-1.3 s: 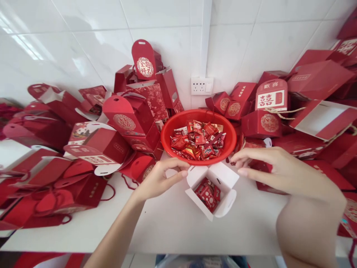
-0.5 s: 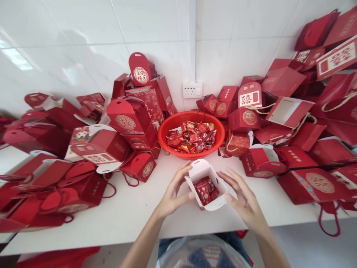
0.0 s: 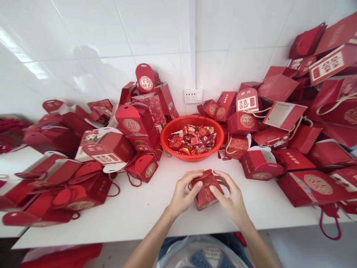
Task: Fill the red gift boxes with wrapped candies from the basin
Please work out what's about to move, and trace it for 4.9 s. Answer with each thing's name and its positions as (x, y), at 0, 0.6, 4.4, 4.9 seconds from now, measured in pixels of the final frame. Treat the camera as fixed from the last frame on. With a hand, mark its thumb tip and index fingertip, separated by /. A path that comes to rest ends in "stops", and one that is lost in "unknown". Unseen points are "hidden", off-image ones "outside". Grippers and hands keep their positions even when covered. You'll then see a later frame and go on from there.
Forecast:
red floral gift box: (206, 189) (205, 189) hidden (69, 164)
left hand: (201, 183)/(203, 175) (202, 191)/(205, 184) unknown
right hand: (212, 185)/(213, 173) (218, 176)/(213, 172) (229, 195)/(228, 195) (229, 192)/(227, 194)

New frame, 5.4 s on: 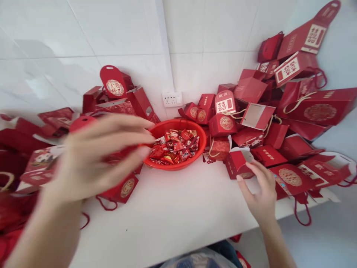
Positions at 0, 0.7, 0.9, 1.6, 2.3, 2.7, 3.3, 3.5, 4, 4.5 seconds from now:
red gift box with rounded handle flaps: (240, 164) (215, 182) (207, 189) (196, 193) (182, 191) stops
left hand: (161, 154)/(171, 150) (213, 175)/(217, 174) (206, 178)/(204, 185) (179, 202)/(186, 172) (166, 202)/(170, 176) (158, 164)/(163, 162) (170, 165)/(174, 151) (168, 160)/(174, 148) (170, 143)/(174, 139) (168, 132)/(170, 127)
right hand: (238, 176)/(243, 165) (217, 188)/(217, 181) (209, 195)/(205, 190) (207, 189)/(209, 173) (190, 185)/(189, 167) (190, 145)/(190, 146) (185, 157)/(184, 156) (186, 142)/(184, 144) (182, 148)/(182, 145) (182, 138)/(183, 139)

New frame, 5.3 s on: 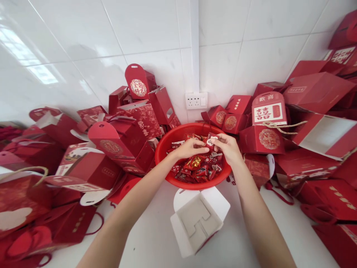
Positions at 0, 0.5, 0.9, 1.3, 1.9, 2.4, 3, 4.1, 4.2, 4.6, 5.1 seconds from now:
left hand: (209, 150)/(205, 153) (209, 148)/(204, 152) (209, 147)/(201, 152) (205, 142)/(207, 142) (198, 153)/(203, 150) (202, 142)/(199, 149) (209, 144)/(199, 151) (190, 160)/(194, 157) (189, 159)/(193, 157) (193, 160)/(202, 161) (209, 176)/(221, 167)

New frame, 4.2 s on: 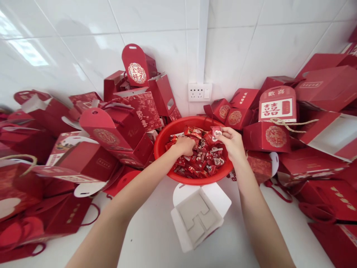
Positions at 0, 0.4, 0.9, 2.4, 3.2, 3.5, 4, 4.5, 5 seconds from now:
bunch of red wrapped candies: (216, 135) (219, 136) (220, 133) (216, 137) (228, 128) (232, 129) (241, 129) (245, 131) (248, 132)
red polka-dot wrapped candy: hidden hidden hidden hidden hidden hidden hidden (210, 131) (204, 149)
left hand: (189, 153)/(193, 151) (193, 155)/(202, 155) (209, 171)/(222, 162) (210, 129)/(207, 129) (216, 128)/(215, 126) (214, 132)/(216, 122) (192, 162)/(198, 160) (208, 136)/(207, 132) (188, 159)/(198, 162)
right hand: (214, 134)/(218, 131) (216, 135)/(220, 132) (216, 134)/(217, 128) (210, 135)/(212, 135) (232, 119)/(230, 120) (229, 119)/(231, 121) (242, 114)/(239, 121) (244, 113)/(240, 120) (248, 114)/(243, 120)

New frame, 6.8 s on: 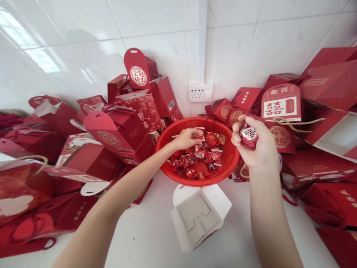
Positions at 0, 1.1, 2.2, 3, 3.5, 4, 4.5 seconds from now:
bunch of red wrapped candies: (248, 135) (243, 137) (224, 137) (233, 133) (240, 133) (227, 139) (214, 143)
orange-red wrapped candy: hidden hidden hidden (201, 155) (203, 149) (198, 145) (199, 146)
left hand: (201, 141)/(201, 139) (185, 172)/(199, 165) (202, 139)/(213, 155) (199, 161)/(202, 156) (206, 154)/(204, 150) (199, 147)/(199, 140) (193, 149)/(197, 144)
right hand: (245, 117)/(242, 120) (237, 120)/(233, 123) (206, 143)/(212, 137) (218, 132)/(226, 132) (227, 129)/(234, 127) (212, 141)/(216, 137) (198, 149)/(201, 142)

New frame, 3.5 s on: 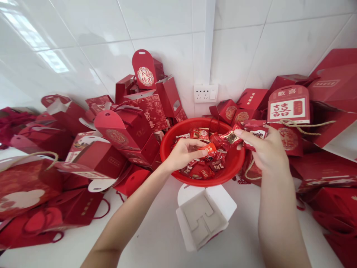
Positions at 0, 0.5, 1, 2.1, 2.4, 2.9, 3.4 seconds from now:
bunch of red wrapped candies: (247, 134) (233, 139) (220, 143) (206, 189) (204, 188) (198, 187) (200, 191)
left hand: (211, 154)/(209, 150) (205, 147)/(204, 140) (199, 149)/(203, 143) (182, 209)/(186, 203) (182, 214)/(188, 202) (179, 215)/(187, 208) (179, 216)/(187, 207)
right hand: (233, 130)/(241, 128) (218, 142)/(222, 137) (205, 148)/(207, 142) (196, 202)/(198, 201) (194, 195)/(201, 200) (182, 205)/(199, 197) (187, 202)/(194, 204)

